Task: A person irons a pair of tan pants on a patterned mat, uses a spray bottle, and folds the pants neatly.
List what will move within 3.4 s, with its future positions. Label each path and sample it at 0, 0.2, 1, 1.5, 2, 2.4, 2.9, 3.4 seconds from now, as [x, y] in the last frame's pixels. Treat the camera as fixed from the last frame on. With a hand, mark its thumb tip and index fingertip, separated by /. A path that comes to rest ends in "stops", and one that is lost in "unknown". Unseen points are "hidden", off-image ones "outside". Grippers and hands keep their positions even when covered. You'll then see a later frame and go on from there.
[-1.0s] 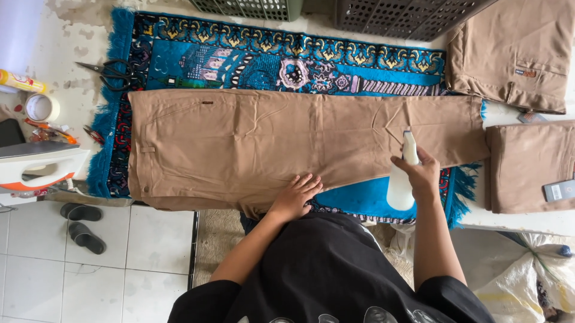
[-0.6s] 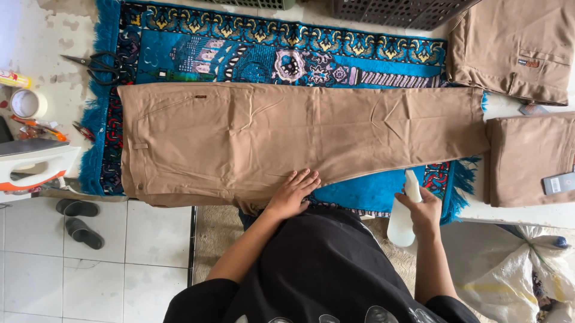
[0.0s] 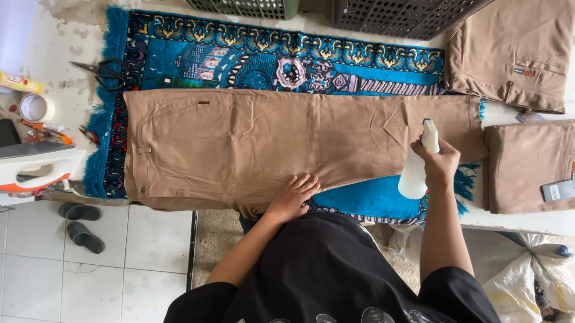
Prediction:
white spray bottle: [418, 165] [427, 186] [439, 164] [452, 203] [458, 173] [471, 181] [476, 184] [413, 207]
right hand: [409, 145]/[421, 140] [416, 163]/[428, 161] [438, 142]/[443, 141] [447, 180]/[454, 180] [450, 156]/[458, 147] [468, 158]/[478, 152] [478, 163]/[488, 161] [400, 200]/[411, 186]

